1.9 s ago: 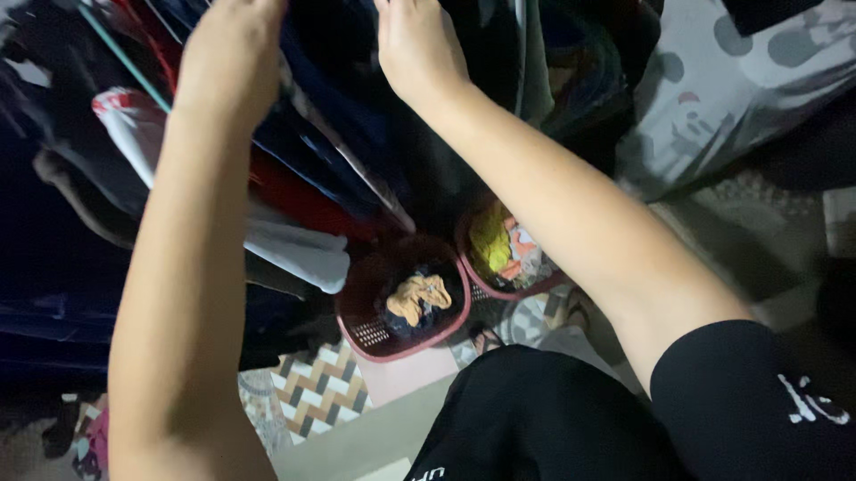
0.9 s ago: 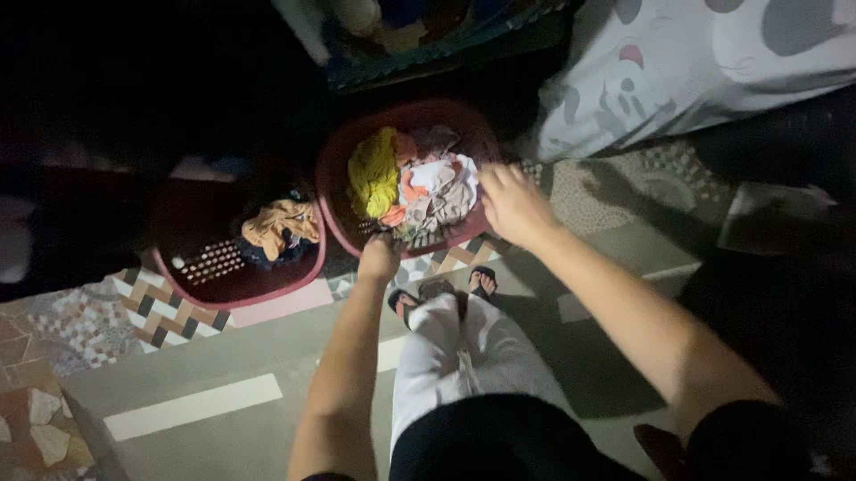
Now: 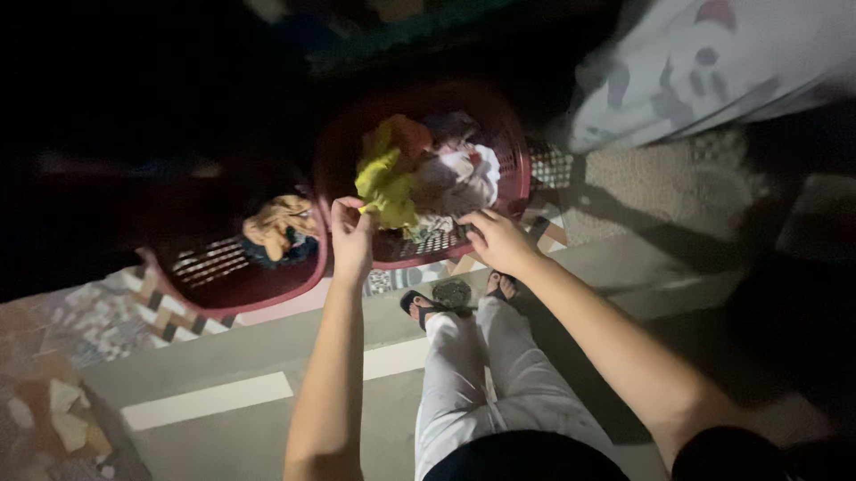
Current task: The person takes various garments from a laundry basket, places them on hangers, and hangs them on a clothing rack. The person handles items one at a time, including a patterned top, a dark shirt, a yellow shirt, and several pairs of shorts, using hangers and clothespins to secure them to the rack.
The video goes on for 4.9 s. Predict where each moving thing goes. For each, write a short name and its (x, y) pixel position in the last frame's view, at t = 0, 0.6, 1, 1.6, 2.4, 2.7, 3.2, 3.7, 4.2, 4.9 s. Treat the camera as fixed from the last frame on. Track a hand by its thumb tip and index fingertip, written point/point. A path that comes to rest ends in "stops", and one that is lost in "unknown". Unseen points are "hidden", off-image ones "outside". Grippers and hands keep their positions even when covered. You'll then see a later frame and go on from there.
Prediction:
yellow printed shirt: (385, 187) hidden hidden outside hidden outside hidden hidden outside outside
left hand: (374, 210)/(364, 205) (86, 294)/(74, 262) outside outside unknown
right hand: (469, 233)/(462, 217) (380, 250)/(353, 228) unknown

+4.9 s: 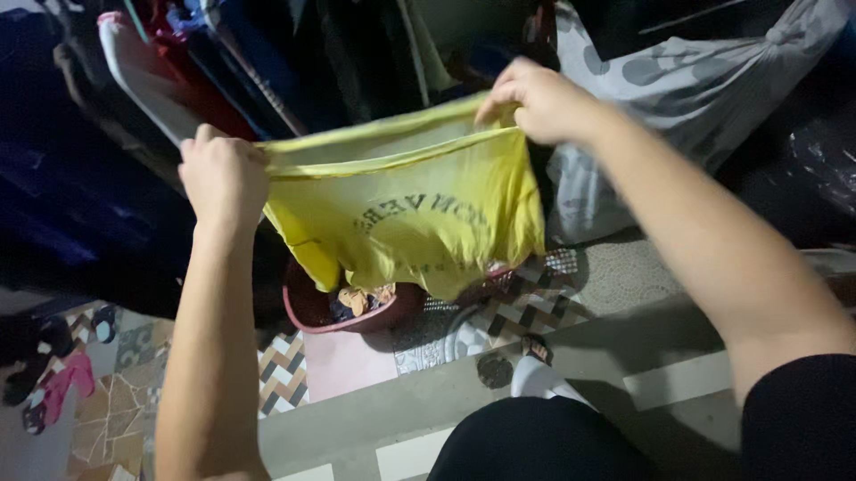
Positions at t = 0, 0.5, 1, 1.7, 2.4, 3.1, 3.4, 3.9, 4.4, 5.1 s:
yellow printed shirt: (412, 207) (423, 161) (428, 131) (451, 147) (423, 137) (438, 144) (439, 135) (429, 140) (427, 149) (434, 140)
left hand: (249, 154)/(256, 149) (273, 103)/(284, 87) (384, 92)/(386, 76) (383, 91)/(382, 80) (369, 91)/(367, 79) (360, 80)/(364, 65) (379, 75)/(380, 66) (370, 89)/(372, 79) stops
right hand: (511, 118)/(478, 110) (529, 116)/(499, 113) outside outside outside outside outside outside outside outside

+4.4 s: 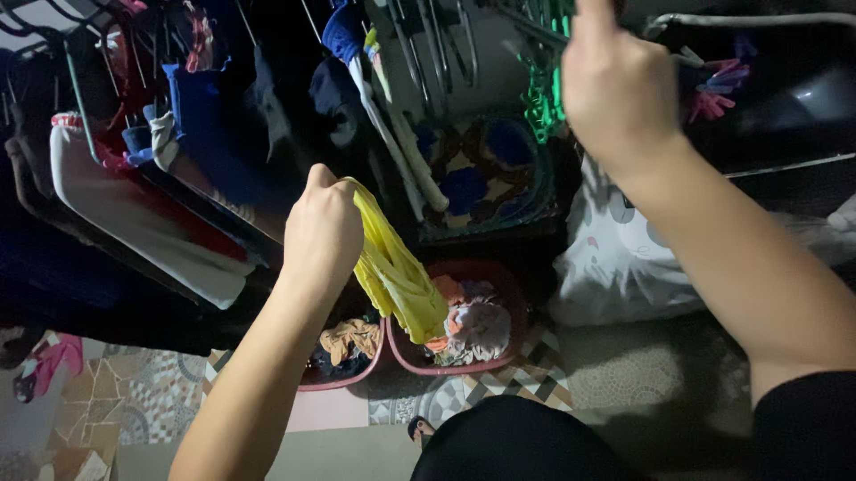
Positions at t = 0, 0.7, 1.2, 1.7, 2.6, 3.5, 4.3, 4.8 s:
yellow printed shirt: (395, 267) (403, 260) (396, 267) (405, 269) (437, 265) (416, 270) (382, 260) (402, 313)
black plastic hanger: (542, 27) (542, 23) hidden hidden (590, 14) (763, 116) (507, 176) (492, 168)
green clip hanger: (544, 87) (541, 99) (569, 39) (640, 52) (693, 45) (517, 119) stops
left hand: (344, 204)/(353, 191) (348, 203)/(356, 192) (349, 208)/(360, 190) (357, 214)/(366, 204) (398, 207)/(409, 194) (360, 200)/(378, 174) (315, 208)/(329, 177) (379, 226)/(364, 216)
right hand: (588, 36)/outside (572, 31)/outside (488, 58)/(501, 34) (580, 12)/(586, 16) (590, 11)/outside (778, 115)/(792, 79) (622, 197)/(591, 169) (462, 302)/(457, 284)

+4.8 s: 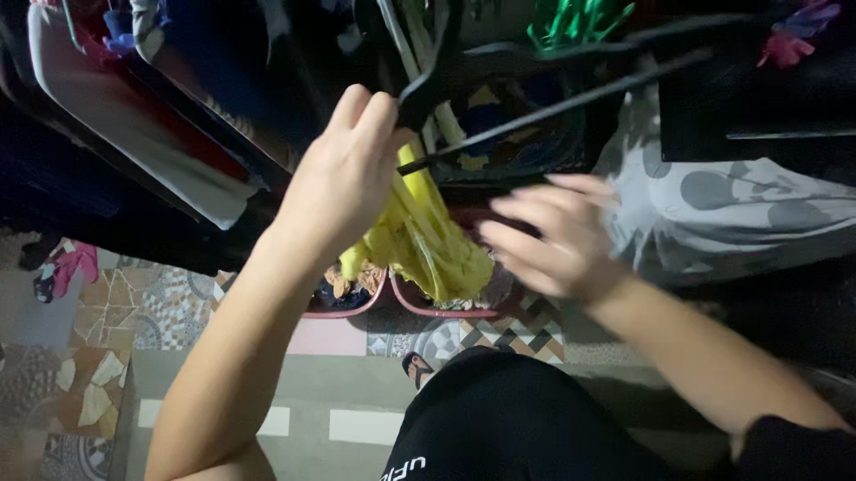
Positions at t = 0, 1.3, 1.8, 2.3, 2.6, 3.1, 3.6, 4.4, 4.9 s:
yellow printed shirt: (421, 238) (408, 245) (388, 251) (293, 228) (256, 222) (246, 251) (252, 259) (129, 223) (128, 136)
black plastic hanger: (542, 80) (369, 192) (323, 184) (258, 150) (227, 151) (197, 172) (166, 181) outside (12, 0)
left hand: (406, 140)/(391, 125) (309, 235)/(302, 225) (264, 257)/(242, 229) (121, 221)/(115, 206) (67, 205)/(55, 191) (129, 227)/(93, 207) (123, 224)/(89, 215) outside/(32, 42) outside/(20, 78)
right hand: (485, 237)/(483, 217) (478, 158)/(450, 136) (457, 148)/(427, 140) (390, 143)/(373, 136) (361, 159)/(348, 152) (321, 175)/(305, 164) (320, 224)/(295, 183) (6, 184)/outside (36, 94)/(7, 18)

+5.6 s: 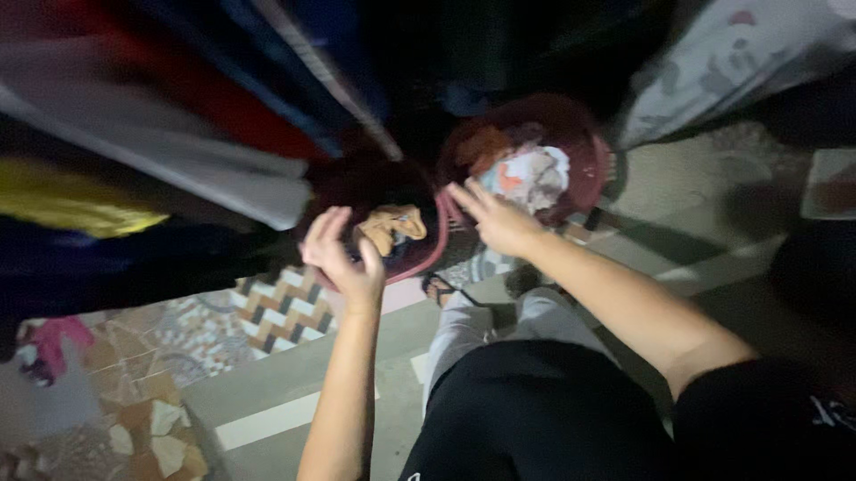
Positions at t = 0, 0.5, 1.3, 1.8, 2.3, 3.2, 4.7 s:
peach orange shorts: (481, 147) (481, 147) (503, 131) (614, 131) (618, 228) (545, 314) hidden
left hand: (359, 232)/(344, 210) (472, 220)/(461, 196) (473, 166)/(466, 160) (525, 160)/(518, 145) (465, 160)/(477, 145) (402, 185)/(411, 163) outside
right hand: (486, 225)/(451, 185) (554, 193)/(557, 150) (546, 195)/(543, 171) (548, 173)/(549, 142) (604, 154)/(563, 146) (571, 183)/(576, 159) outside

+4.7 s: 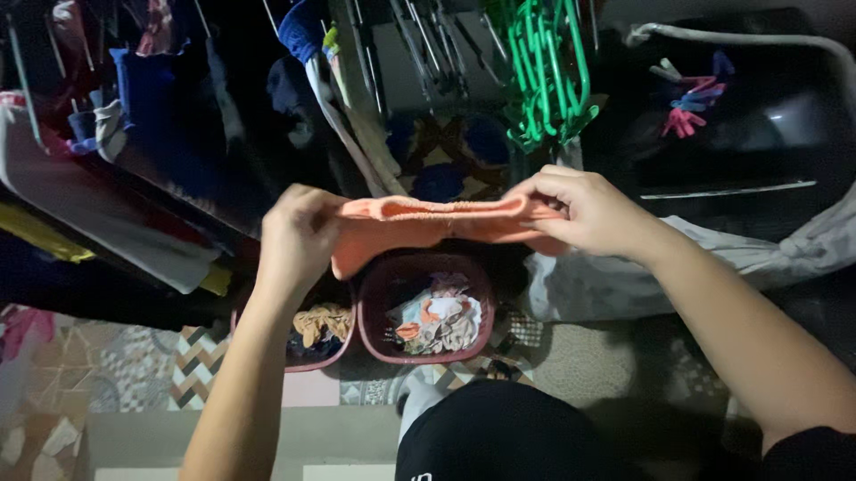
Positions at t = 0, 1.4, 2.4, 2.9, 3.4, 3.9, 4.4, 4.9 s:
peach orange shorts: (441, 224) (331, 197) (460, 107) (472, 202) (448, 223) (432, 241) (397, 214) (491, 227)
black hanger with hooks: hidden outside (426, 163) (463, 122) (438, 130) (423, 156) (412, 165) (454, 186)
left hand: (334, 222)/(342, 191) (348, 199)/(305, 180) (502, 143)/(514, 107) (503, 133)/(525, 112) (391, 192)/(377, 182) (410, 208)/(390, 196) (485, 259)/(480, 233) (445, 216)/(454, 201)
right hand: (531, 225)/(512, 201) (465, 1)/outside (564, 221)/(579, 197) (553, 205)/(563, 190) (558, 209)/(560, 211) (531, 222)/(529, 224) (504, 237)/(508, 225) (572, 246)/(573, 214)

